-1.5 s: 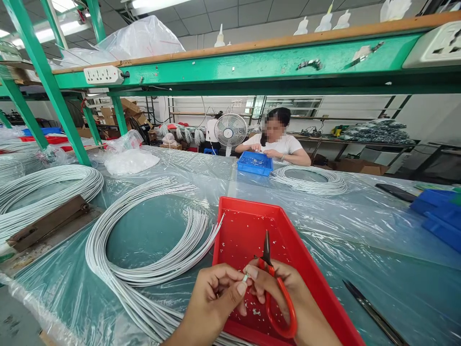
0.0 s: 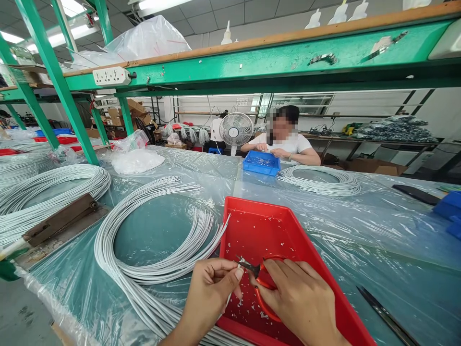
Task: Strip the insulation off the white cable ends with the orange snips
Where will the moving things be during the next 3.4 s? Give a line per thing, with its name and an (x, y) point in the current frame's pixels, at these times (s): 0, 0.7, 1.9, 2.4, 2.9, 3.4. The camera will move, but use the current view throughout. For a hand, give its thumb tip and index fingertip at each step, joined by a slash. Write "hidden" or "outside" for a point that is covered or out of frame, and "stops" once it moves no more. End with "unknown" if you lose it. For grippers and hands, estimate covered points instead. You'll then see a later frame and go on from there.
orange-handled snips: (262, 279) (262, 281) (274, 284) (277, 269) (282, 268) (334, 299)
single white cable: (234, 279) (233, 280) (234, 278) (237, 275) outside (247, 337)
left hand: (248, 266)/(249, 275) (246, 265)/(253, 280) (244, 264)/(247, 269) (246, 267)/(253, 277) outside outside/(216, 330)
right hand: (257, 267)/(266, 273) (254, 267)/(269, 283) (251, 263)/(274, 288) (258, 253)/(257, 272) (260, 252)/(260, 269) (305, 279)/(318, 297)

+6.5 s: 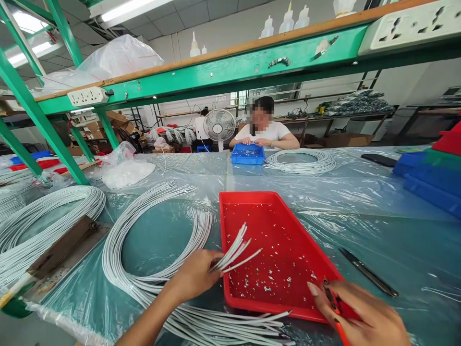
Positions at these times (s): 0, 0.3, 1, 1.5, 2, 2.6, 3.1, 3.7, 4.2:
orange-handled snips: (334, 311) (324, 302) (279, 243) (280, 251) (274, 262) (274, 265) stops
coiled bundle of white cables: (148, 284) (150, 283) (159, 280) stops
single white cable: (245, 260) (239, 249) (252, 244) (246, 243) (246, 247) (247, 249) stops
left hand: (220, 272)/(222, 269) (218, 257)/(222, 243) (252, 246)/(256, 241) (251, 242)/(256, 244) (250, 248)/(253, 251) (251, 247)/(261, 267) (252, 253)/(260, 263) (250, 251)/(265, 264) (246, 256)/(254, 258)
right hand: (314, 294)/(327, 308) (301, 282)/(319, 303) (260, 237)/(262, 240) (257, 243)/(260, 243) (259, 254)/(282, 265) (260, 255)/(284, 265) (259, 259)/(286, 268) (261, 253)/(287, 268) (258, 258)/(284, 272)

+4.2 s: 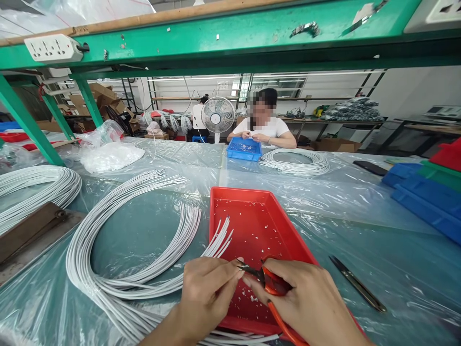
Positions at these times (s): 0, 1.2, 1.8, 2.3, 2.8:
orange-handled snips: (269, 286) (282, 293) (273, 296) (281, 286) (275, 289)
left hand: (237, 272)/(246, 275) (244, 277)/(251, 272) (242, 279)/(252, 277) (244, 275)/(257, 280) (244, 265)/(258, 296)
right hand: (250, 273)/(280, 293) (251, 275)/(250, 277) (255, 274)/(248, 279) (249, 270)/(247, 275) (261, 273)/(253, 277)

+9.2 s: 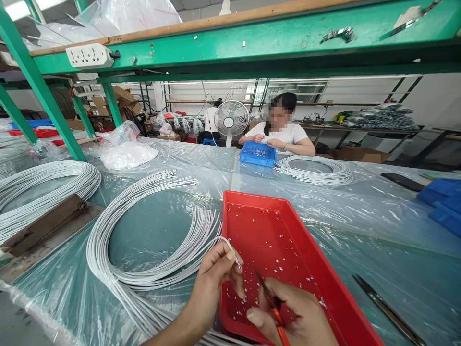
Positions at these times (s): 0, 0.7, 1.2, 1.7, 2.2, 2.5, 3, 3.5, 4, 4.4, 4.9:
orange-handled snips: (274, 309) (275, 292) (289, 293) (291, 286) (293, 286) (294, 287) (284, 271) (297, 293) (293, 297) (292, 307) (293, 290)
single white cable: (228, 244) (241, 257) (259, 273) (256, 268) (257, 268) (259, 268) (251, 263) (260, 268) (264, 274) stops
left hand: (236, 250)/(241, 266) (252, 260)/(259, 284) (264, 277)/(277, 292) (246, 277)/(259, 261) (247, 274)/(257, 264) (252, 274)/(262, 283) (252, 264)/(265, 277) (260, 271)/(264, 294) (264, 278)/(268, 306) (261, 273)/(264, 304) (263, 273)/(271, 308)
right hand: (242, 308)/(268, 321) (260, 272)/(257, 277) (262, 278)/(266, 280) (256, 277)/(262, 273) (261, 273)/(264, 273) (261, 269)/(265, 276) (278, 262)/(290, 278) (267, 272)/(263, 273) (276, 280)/(283, 299) (284, 295)/(280, 308) (259, 281)/(260, 279)

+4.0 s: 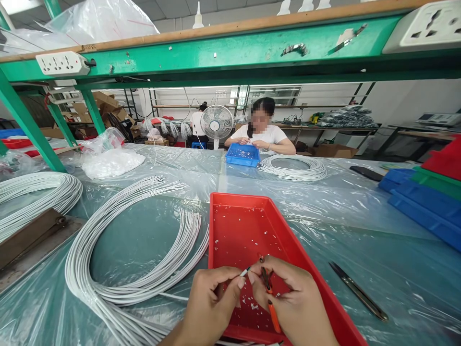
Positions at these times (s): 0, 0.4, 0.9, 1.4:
orange-handled snips: (269, 292) (268, 302) (268, 286) (277, 279)
left hand: (243, 277)/(249, 304) (241, 273)/(245, 303) (241, 272)/(250, 306) (253, 282)/(273, 300)
right hand: (254, 278)/(260, 296) (261, 292)/(257, 305) (238, 281)/(239, 279) (246, 268)/(255, 270)

